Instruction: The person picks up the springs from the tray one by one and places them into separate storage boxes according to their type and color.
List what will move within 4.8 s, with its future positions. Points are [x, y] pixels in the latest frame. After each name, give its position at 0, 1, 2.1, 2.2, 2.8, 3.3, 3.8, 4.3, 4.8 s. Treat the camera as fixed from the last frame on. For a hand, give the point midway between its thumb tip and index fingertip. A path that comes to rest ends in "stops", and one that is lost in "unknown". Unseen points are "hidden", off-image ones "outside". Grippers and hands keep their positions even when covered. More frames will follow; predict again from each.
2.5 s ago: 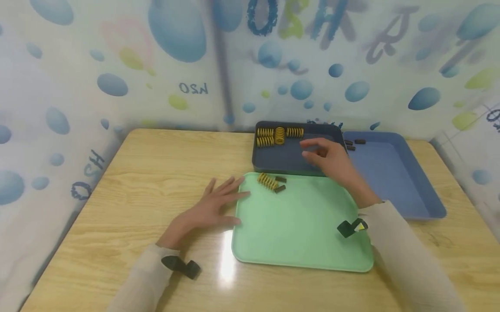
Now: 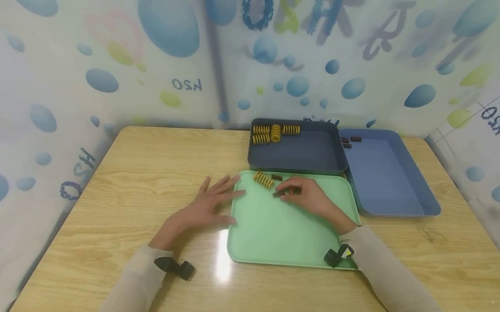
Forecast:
small dark brown spring: [278, 194] [279, 195] [317, 172] [324, 167] [350, 149] [362, 141] [361, 141] [357, 145] [353, 145]
right hand: [275, 194] [274, 196] [312, 173] [320, 168] [348, 150] [357, 141] [358, 143] [355, 146] [352, 146]

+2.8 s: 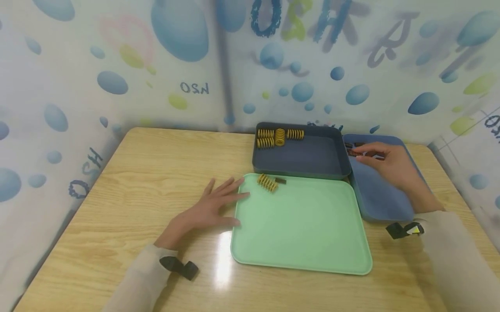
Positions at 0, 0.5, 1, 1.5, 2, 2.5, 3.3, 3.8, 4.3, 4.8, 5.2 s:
small dark brown spring: [354, 153] [366, 146] [364, 146] [360, 149] stops
right hand: [352, 155] [361, 146] [361, 148] [359, 151] [355, 151] [357, 149] [361, 143] [336, 152] [306, 164] [284, 177] [273, 184]

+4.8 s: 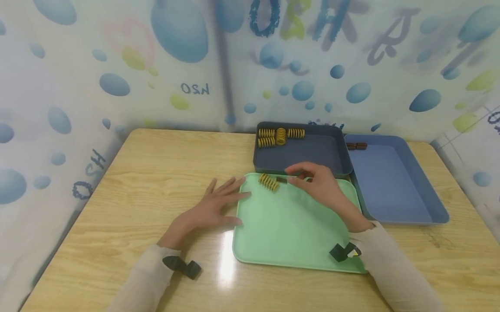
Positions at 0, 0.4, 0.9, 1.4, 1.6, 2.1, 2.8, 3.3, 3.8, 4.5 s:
yellow coil spring: [269, 182] [269, 182] [267, 184] [264, 187] [263, 189] [263, 192] [263, 191] [267, 185] [280, 162] [292, 150]
right hand: [285, 177] [273, 184] [265, 186] [262, 188] [261, 191] [261, 193] [261, 192] [265, 187] [279, 166] [290, 151]

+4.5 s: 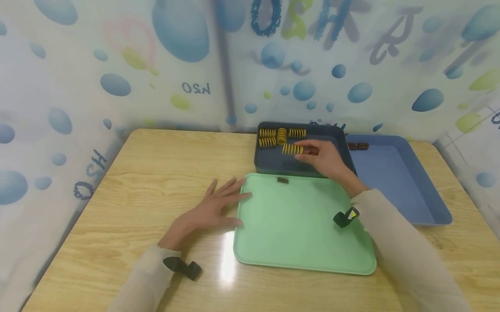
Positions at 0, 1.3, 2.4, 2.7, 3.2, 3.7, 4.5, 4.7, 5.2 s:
yellow coil spring: [293, 150] [295, 144] [296, 140] stops
right hand: [291, 151] [294, 145] [299, 141] [299, 142] [299, 146] [290, 169] [281, 186] [280, 186] [277, 188]

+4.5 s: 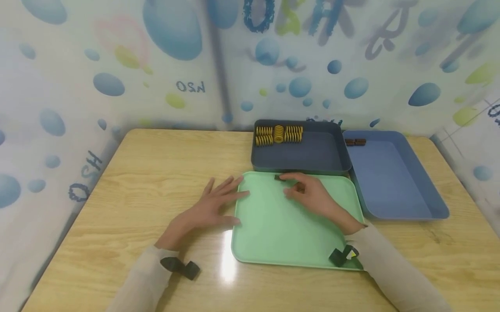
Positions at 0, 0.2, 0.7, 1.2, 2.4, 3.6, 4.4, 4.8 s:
small dark brown spring: [280, 178] [280, 179] [277, 183] [273, 187] [268, 192] [334, 151] [370, 136] [375, 135]
right hand: [278, 184] [277, 184] [274, 186] [271, 189] [264, 192] [332, 152] [366, 138] [373, 135]

